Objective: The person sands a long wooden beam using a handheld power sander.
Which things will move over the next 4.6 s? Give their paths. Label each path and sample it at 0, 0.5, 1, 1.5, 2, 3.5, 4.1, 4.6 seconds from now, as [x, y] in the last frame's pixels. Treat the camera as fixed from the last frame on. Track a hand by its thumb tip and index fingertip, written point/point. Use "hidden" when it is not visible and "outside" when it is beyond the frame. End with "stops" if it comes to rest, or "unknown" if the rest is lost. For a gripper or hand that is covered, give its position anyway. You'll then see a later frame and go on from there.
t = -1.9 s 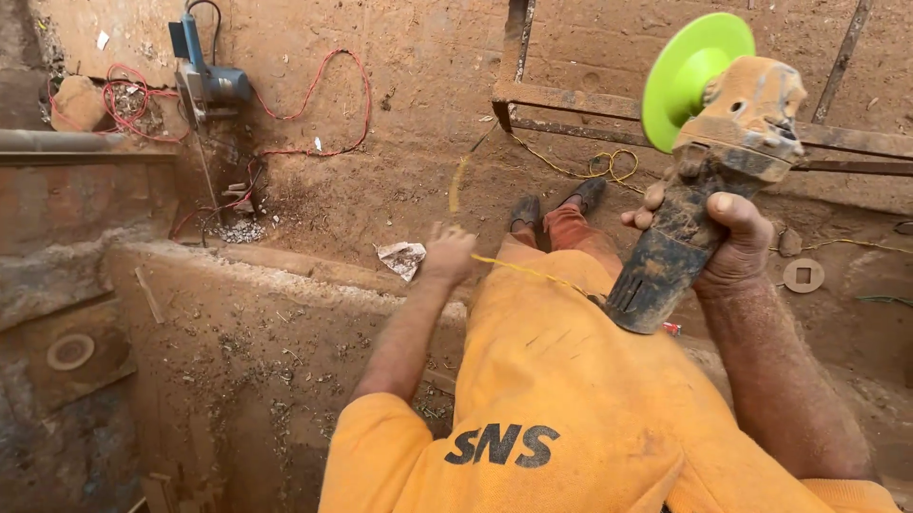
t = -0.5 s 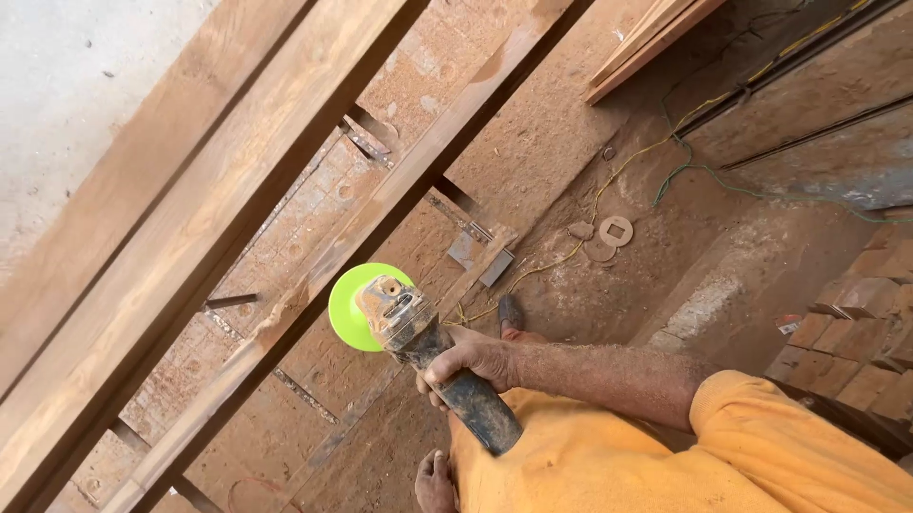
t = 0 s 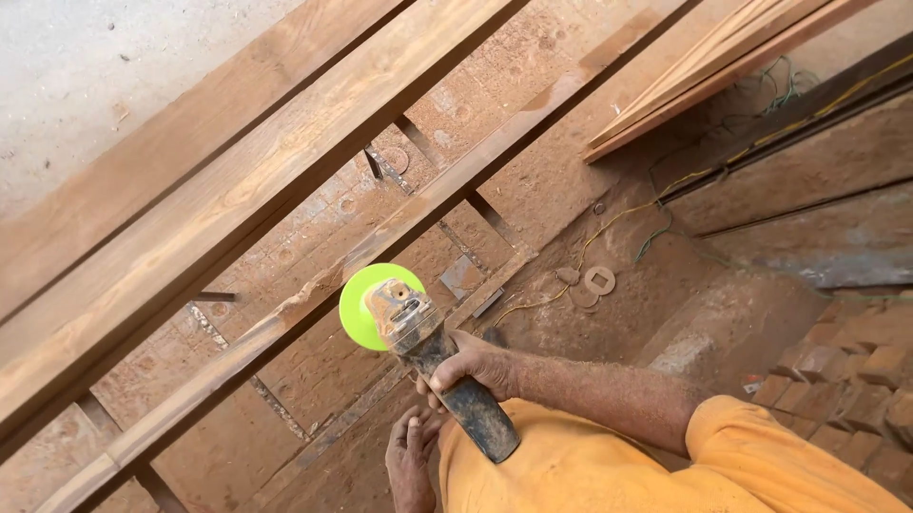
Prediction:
power sander with green disc: [419, 345] [327, 375] [288, 401] [287, 387] [322, 353] [324, 357] [292, 377] [415, 273]
left hand: [412, 419]/[416, 411] [360, 431]/[366, 380] [323, 435]/[339, 395] [330, 431]/[344, 390] [369, 397]/[382, 365] [360, 409]/[365, 370] [339, 413]/[344, 379] [457, 313]/[447, 292]
right hand: [440, 381]/[415, 365] [341, 401]/[345, 383] [286, 426]/[300, 403] [287, 422]/[303, 392] [318, 382]/[323, 366] [316, 390]/[327, 363] [287, 417]/[301, 391] [419, 294]/[418, 281]

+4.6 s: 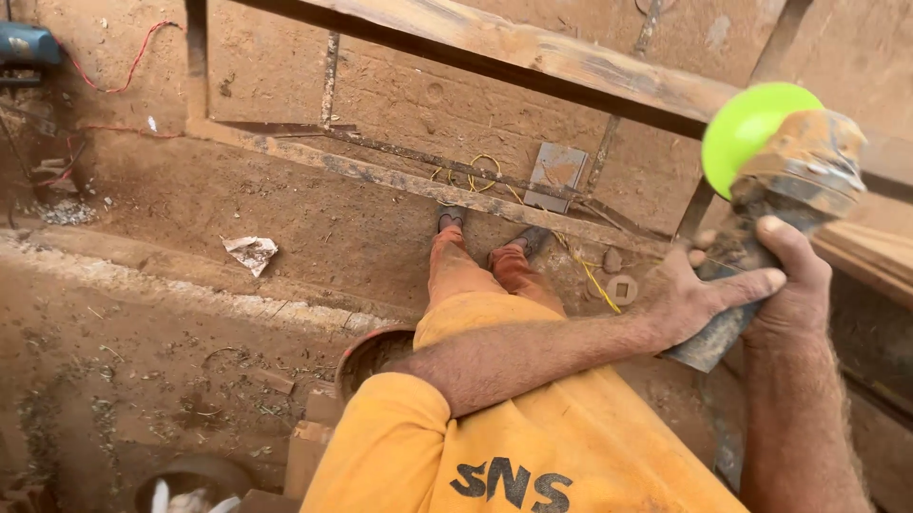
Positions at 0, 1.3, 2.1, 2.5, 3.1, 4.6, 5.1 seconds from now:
power sander with green disc: [763, 207] [685, 190] [415, 128] [657, 173] outside hidden hidden
left hand: [773, 281]/[720, 244] [685, 280]/[656, 251] [449, 174]/[468, 168] [678, 236]/[654, 225] outside/[860, 291] unknown
right hand: [765, 229]/[733, 211] [668, 229]/[653, 202] [407, 151]/[419, 149] [653, 199]/[631, 194] outside/[876, 232] unknown

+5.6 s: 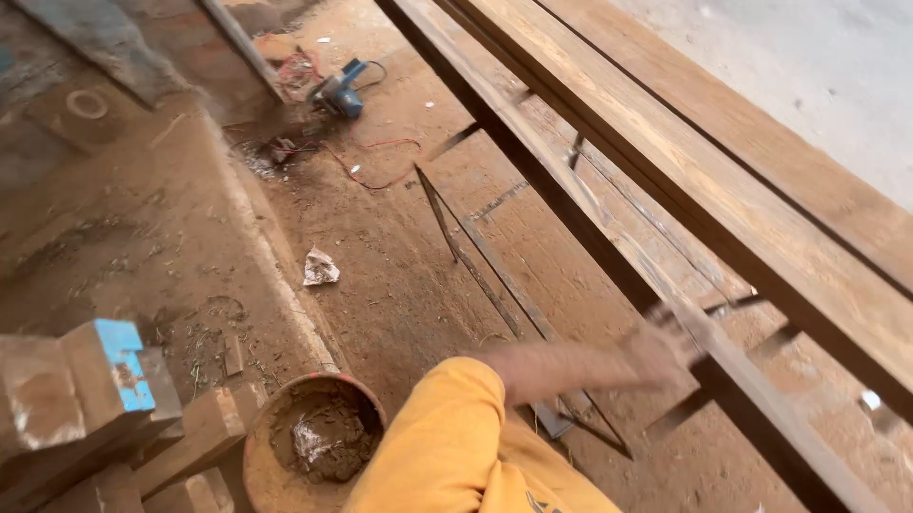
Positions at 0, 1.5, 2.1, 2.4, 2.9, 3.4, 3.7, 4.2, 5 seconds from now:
long narrow wooden beam: [628, 264] [650, 349] [641, 344] [630, 339] [600, 351] [631, 336] [627, 334] stops
left hand: [684, 374]/[701, 331] [697, 319]/[677, 298] [689, 324]/[676, 293] [678, 325]/[664, 292] [637, 317]/[640, 292] [684, 324]/[667, 298] stops
right hand: outside/[772, 496] outside outside outside outside outside outside outside outside

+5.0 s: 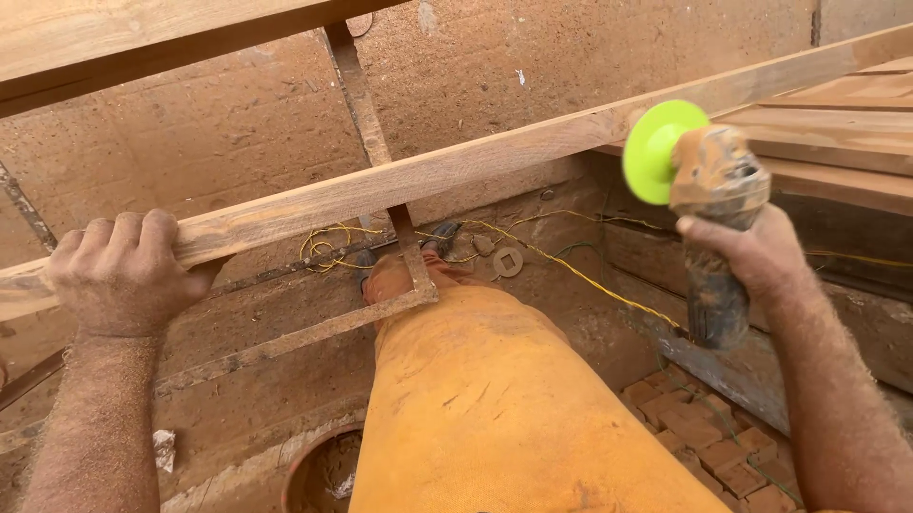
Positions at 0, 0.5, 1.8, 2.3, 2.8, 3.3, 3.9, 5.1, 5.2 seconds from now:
power sander with green disc: [709, 202] [696, 177] [657, 231] [667, 217] [607, 218] [729, 209] [604, 282] [587, 337] [593, 342]
long narrow wooden beam: [285, 214] [287, 222] [314, 219] [287, 218] [289, 226] [307, 230] [356, 186] [471, 163] [443, 176]
left hand: [232, 235]/[157, 257] [234, 245]/[157, 274] [219, 250]/[160, 263] [231, 243]/[158, 261] [232, 250]/[160, 265] [217, 251]/[157, 263] [261, 226]/[211, 219] [436, 203]/[411, 168] [412, 210]/[384, 177]
right hand: [684, 225]/[702, 209] [674, 199]/[688, 179] [640, 269]/[658, 239] [649, 254]/[674, 222] [595, 269]/[623, 221] [698, 220]/[710, 208] [590, 301]/[577, 273] [598, 347]/[567, 330] [601, 350]/[572, 329]

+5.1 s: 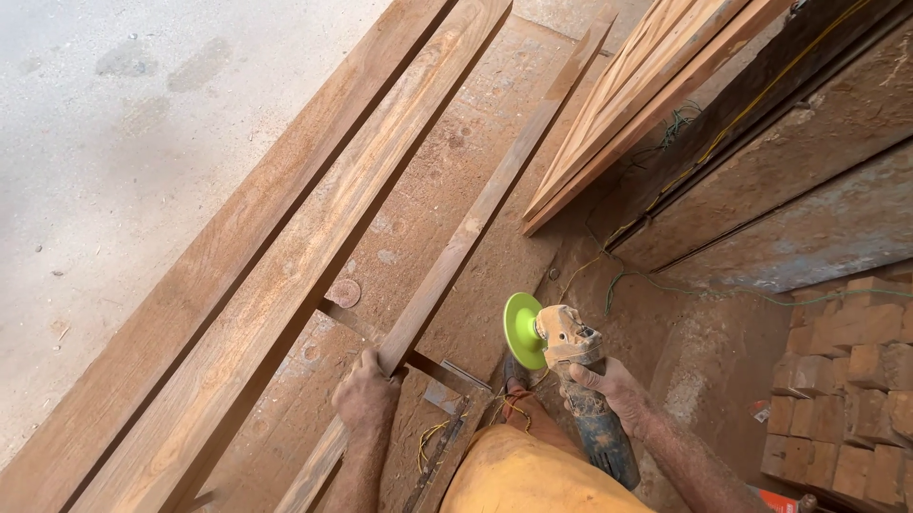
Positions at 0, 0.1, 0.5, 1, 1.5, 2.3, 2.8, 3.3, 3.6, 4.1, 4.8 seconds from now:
power sander with green disc: [573, 365] [575, 365] [575, 324] [566, 209] [587, 177] [661, 57] [632, 160] [632, 131] [639, 113] [648, 102] [693, 49]
long narrow wooden beam: [407, 328] [398, 350] [364, 402] [381, 390] [397, 380] [409, 378] [410, 381] [406, 380] [407, 377] [407, 380] [412, 387]
left hand: [407, 370]/[375, 364] [396, 387]/[364, 384] [365, 433]/[329, 435] [369, 426]/[339, 445] [371, 429]/[341, 448] [370, 439]/[337, 456] [371, 444]/[338, 455] [372, 439]/[342, 461] [373, 438]/[343, 460] [372, 438]/[339, 459] [377, 451]/[341, 466]
right hand: [575, 368]/[565, 370] [573, 369]/[564, 367] [563, 350]/[570, 328] [556, 227]/[569, 207] [580, 187]/[586, 165] [641, 57]/[658, 61] [628, 167]/[639, 154] [625, 148]/[637, 139] [625, 127]/[636, 119] [629, 106]/[641, 102] [669, 40]/[681, 47]

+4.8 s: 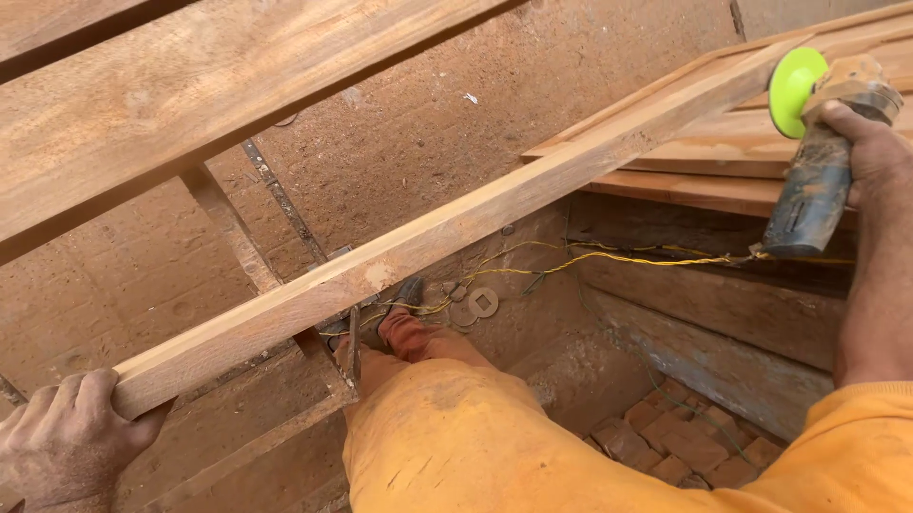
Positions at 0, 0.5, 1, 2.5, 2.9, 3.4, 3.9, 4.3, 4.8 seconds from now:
power sander with green disc: [830, 135] [707, 193] [727, 186] [525, 257] [487, 265] [454, 314] [407, 363] [391, 373] [409, 366]
long narrow wooden beam: [264, 322] [258, 315] [267, 316] [149, 346] [148, 333] [161, 323] [174, 289] [145, 233] [97, 225]
left hand: [176, 387]/[108, 396] [178, 377]/[103, 390] [182, 374]/[115, 392] [147, 359]/[97, 369] [127, 364]/[84, 359] [120, 357]/[69, 362] [137, 343]/[72, 330] [99, 275]/[50, 227] [66, 264]/[5, 218]
right hand: [824, 105]/[818, 120] [684, 208]/[699, 192] [697, 191]/[709, 181] [502, 282]/[527, 259] [460, 294]/[491, 267] [449, 315]/[454, 294] [401, 374]/[398, 348] [383, 380]/[383, 356] [405, 374]/[403, 355]

